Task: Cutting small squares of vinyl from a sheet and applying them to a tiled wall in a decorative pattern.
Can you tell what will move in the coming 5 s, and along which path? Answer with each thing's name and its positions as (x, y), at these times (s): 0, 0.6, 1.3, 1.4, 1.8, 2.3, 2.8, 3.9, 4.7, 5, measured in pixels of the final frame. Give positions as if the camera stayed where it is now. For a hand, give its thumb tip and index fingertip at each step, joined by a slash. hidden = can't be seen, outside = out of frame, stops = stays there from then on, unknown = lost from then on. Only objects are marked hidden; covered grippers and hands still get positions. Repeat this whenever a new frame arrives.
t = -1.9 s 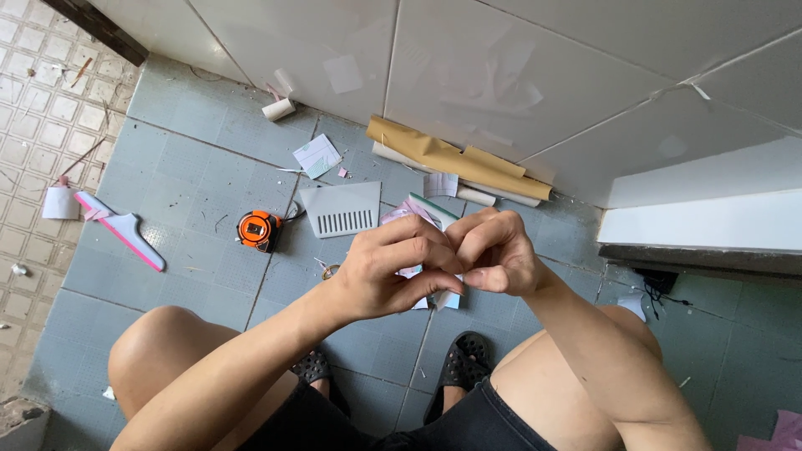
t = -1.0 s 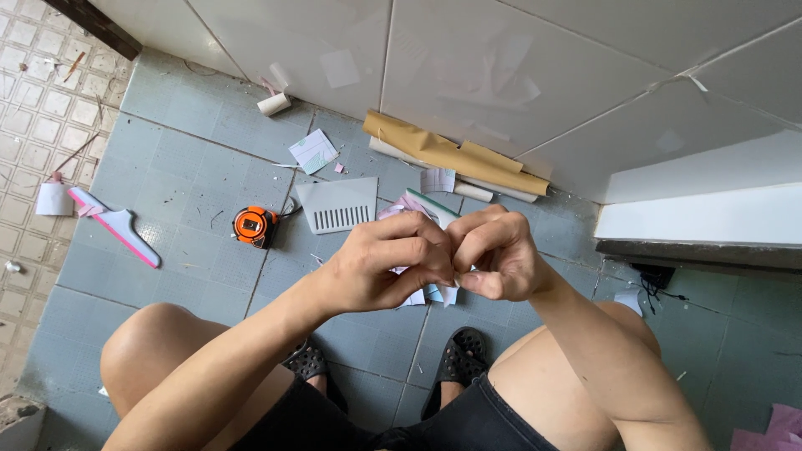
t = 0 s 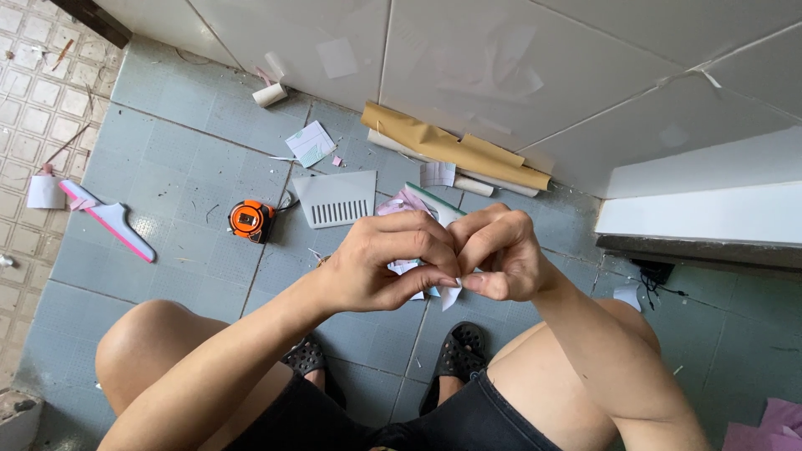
marble-patterned vinyl square: (450, 292) (452, 295) (451, 296) (451, 296) (451, 297) (449, 298) (450, 298) (438, 217) (436, 207) (445, 216)
white backing paper square: (450, 296) (452, 299) (451, 300) (451, 300) (451, 301) (449, 301) (450, 302) (436, 212) (431, 201) (441, 211)
left hand: (457, 278)/(452, 278) (459, 279)/(455, 279) (460, 282)/(452, 281) (459, 282)/(452, 280) (459, 283)/(451, 281) (458, 282)/(450, 281) (458, 285)/(453, 282) (452, 261)/(447, 255) (453, 250)/(454, 236) (459, 261)/(458, 254)
right hand: (465, 284)/(469, 283) (469, 288)/(474, 285) (469, 291)/(475, 288) (468, 290)/(474, 287) (469, 291)/(475, 286) (465, 289)/(474, 288) (468, 291)/(476, 289) (457, 258)/(473, 264) (461, 255)/(471, 254) (466, 272)/(474, 266)

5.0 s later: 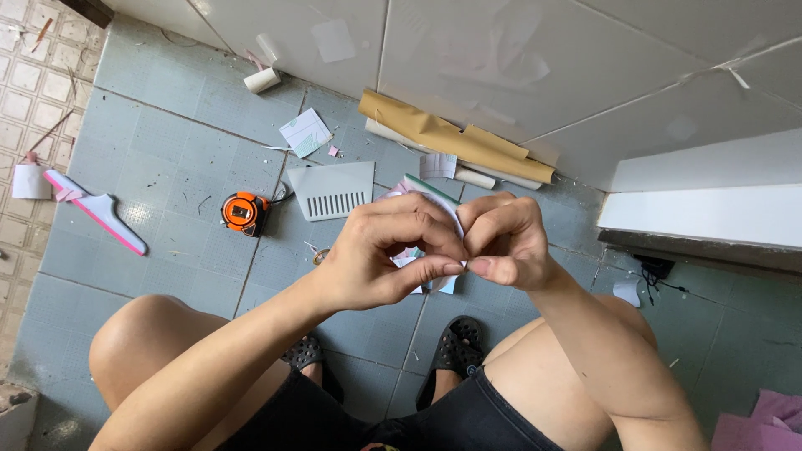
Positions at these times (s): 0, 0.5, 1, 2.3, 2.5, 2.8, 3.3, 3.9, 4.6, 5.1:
marble-patterned vinyl square: (449, 215) (449, 215) (449, 216) (449, 214) (449, 214) (448, 213) (433, 198) (445, 203) (472, 167) (445, 171)
white backing paper square: (445, 210) (446, 210) (445, 211) (444, 209) (444, 209) (443, 209) (426, 193) (418, 178) (341, 133) (258, 178)
left hand: (464, 264)/(463, 257) (464, 267)/(460, 262) (462, 268)/(459, 259) (464, 266)/(461, 258) (464, 265)/(461, 258) (465, 262)/(461, 256) (436, 236)/(438, 232) (400, 195)/(395, 188) (295, 136)/(301, 127) (430, 205)/(448, 186)
right hand: (470, 273)/(477, 266) (469, 272)/(480, 268) (466, 270)/(480, 267) (468, 271)/(477, 267) (468, 269)/(477, 266) (465, 266)/(478, 263) (444, 238)/(451, 242) (465, 215)/(472, 223) (530, 174)/(536, 183) (455, 202)/(453, 205)

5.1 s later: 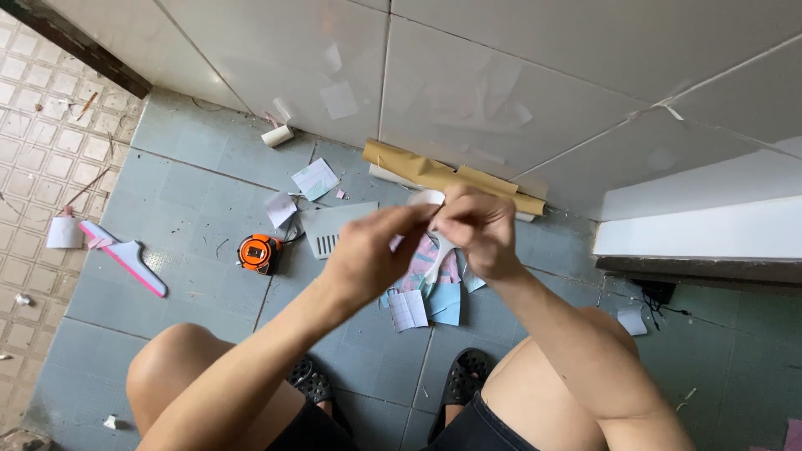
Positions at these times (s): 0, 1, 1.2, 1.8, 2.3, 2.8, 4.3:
marble-patterned vinyl square: (432, 200) outside hidden hidden hidden hidden hidden

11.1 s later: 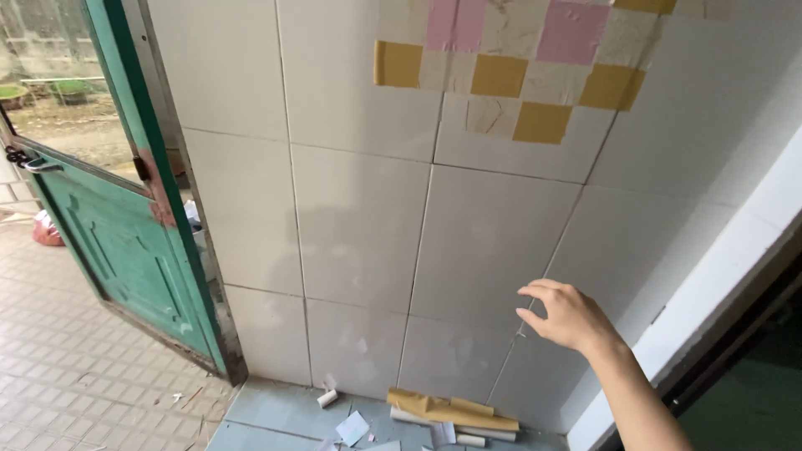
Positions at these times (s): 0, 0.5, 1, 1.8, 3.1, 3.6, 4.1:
right hand: (525, 310)/(520, 293) (534, 215)/(543, 181) (541, 129)/(570, 70) (540, 169)/(564, 116) (648, 216)/(657, 187) (618, 241)/(623, 216) (611, 200)/(613, 160)

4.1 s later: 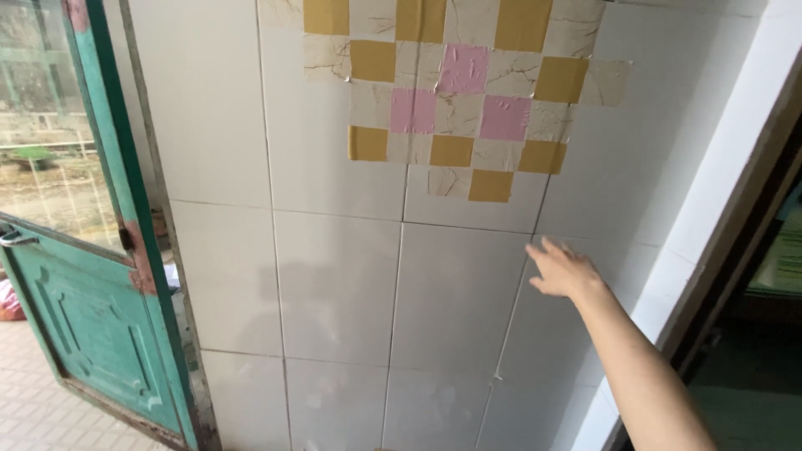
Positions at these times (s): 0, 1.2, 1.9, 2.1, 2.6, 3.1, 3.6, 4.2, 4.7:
right hand: (534, 279)/(530, 248) (506, 228)/(529, 175) (497, 228)/(520, 183) (494, 227)/(517, 180) (501, 214)/(526, 171) (507, 218)/(542, 177) (507, 223)/(542, 181) stops

